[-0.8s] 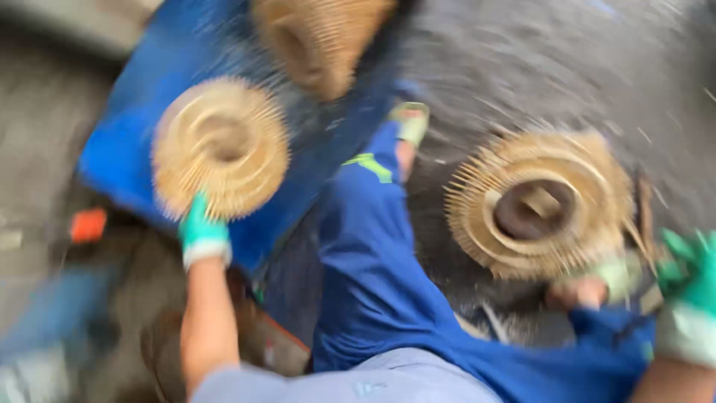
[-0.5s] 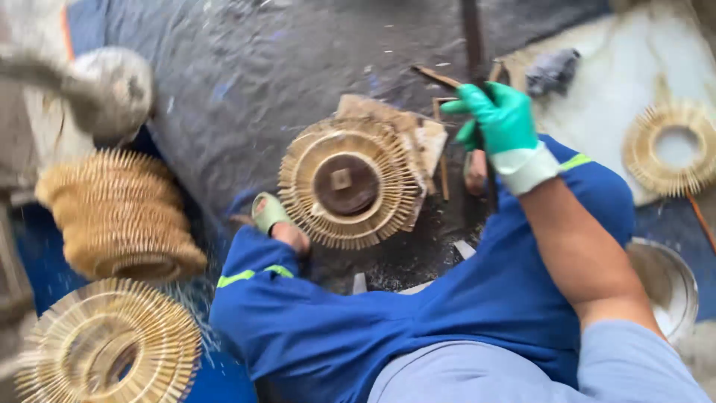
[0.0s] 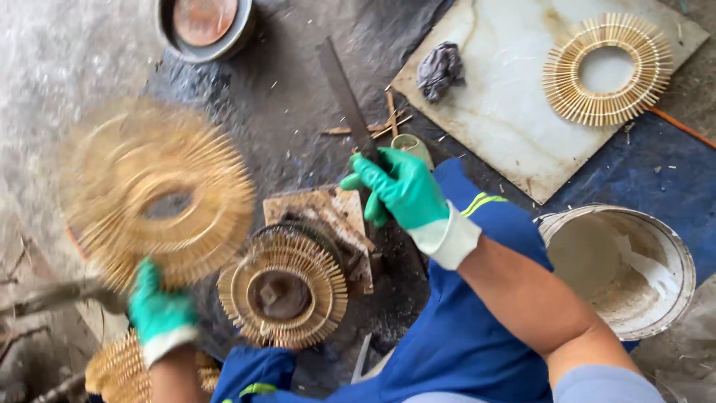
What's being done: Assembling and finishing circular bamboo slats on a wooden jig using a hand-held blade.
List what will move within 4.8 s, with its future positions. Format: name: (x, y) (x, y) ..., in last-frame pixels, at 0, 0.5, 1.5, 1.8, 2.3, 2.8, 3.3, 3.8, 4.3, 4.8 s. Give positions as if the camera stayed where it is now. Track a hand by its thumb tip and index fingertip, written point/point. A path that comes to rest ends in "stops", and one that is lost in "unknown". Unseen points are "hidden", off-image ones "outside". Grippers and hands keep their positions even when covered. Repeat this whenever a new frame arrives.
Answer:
long metal blade: (351, 106) (443, 29) (359, 124) (325, 149) (296, 168) (280, 196) (280, 192) (266, 198) (274, 195) (297, 187)
stack of bamboo slat rings: (157, 196) outside (459, 27) stops
bamboo slat ring: (282, 291) (282, 291) (282, 291) (282, 291) (276, 252) (285, 244) (280, 248) stops
left hand: (155, 264)/(160, 257) (418, 54)/(415, 55) (247, 246)/(230, 237) (267, 295)/(249, 290) (293, 275)/(248, 258) (254, 284)/(257, 285) (247, 289)/(232, 291) (300, 264)/(269, 244) (302, 265)/(256, 245) (307, 260)/(264, 238)
right hand: (360, 163)/(355, 173) (438, 63)/(424, 72) (358, 122)/(338, 125) (324, 159)/(325, 163) (302, 195)/(311, 188) (292, 221)/(304, 209) (284, 217)/(298, 199) (283, 227)/(288, 203) (286, 227)/(294, 199) (311, 213)/(312, 207)

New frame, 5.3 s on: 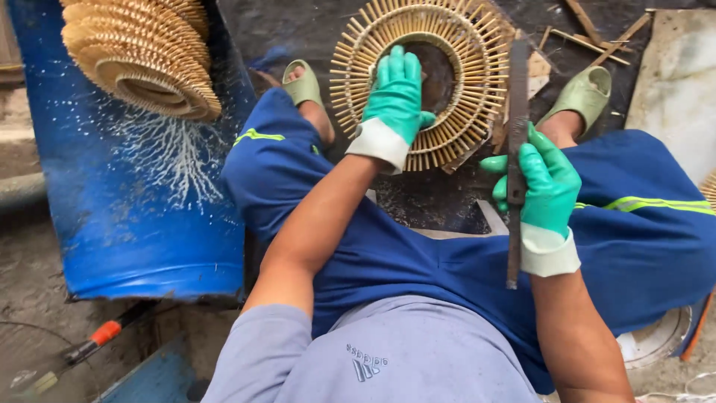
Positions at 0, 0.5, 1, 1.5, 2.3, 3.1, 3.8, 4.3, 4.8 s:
long metal blade: (517, 146) (512, 159) outside outside (704, 126) (708, 122) (652, 118) (682, 170) hidden
bamboo slat ring: (418, 81) (421, 78) (444, 71) (457, 63) (458, 66) (453, 71) (448, 71) stops
grey rag: outside outside outside outside outside (705, 85) (697, 62) (688, 75) (688, 75)
left hand: (434, 123)/(413, 57) (434, 122)/(415, 63) (421, 124)/(411, 64) (416, 130)/(409, 63) (417, 130)/(410, 64) (415, 132)/(405, 66) (408, 131)/(398, 65) unknown
right hand: (525, 149)/(519, 126) (531, 157)/(521, 140) outside outside (699, 164)/(701, 161) (715, 159)/outside (657, 146)/(654, 141) (690, 197)/(690, 192) unknown

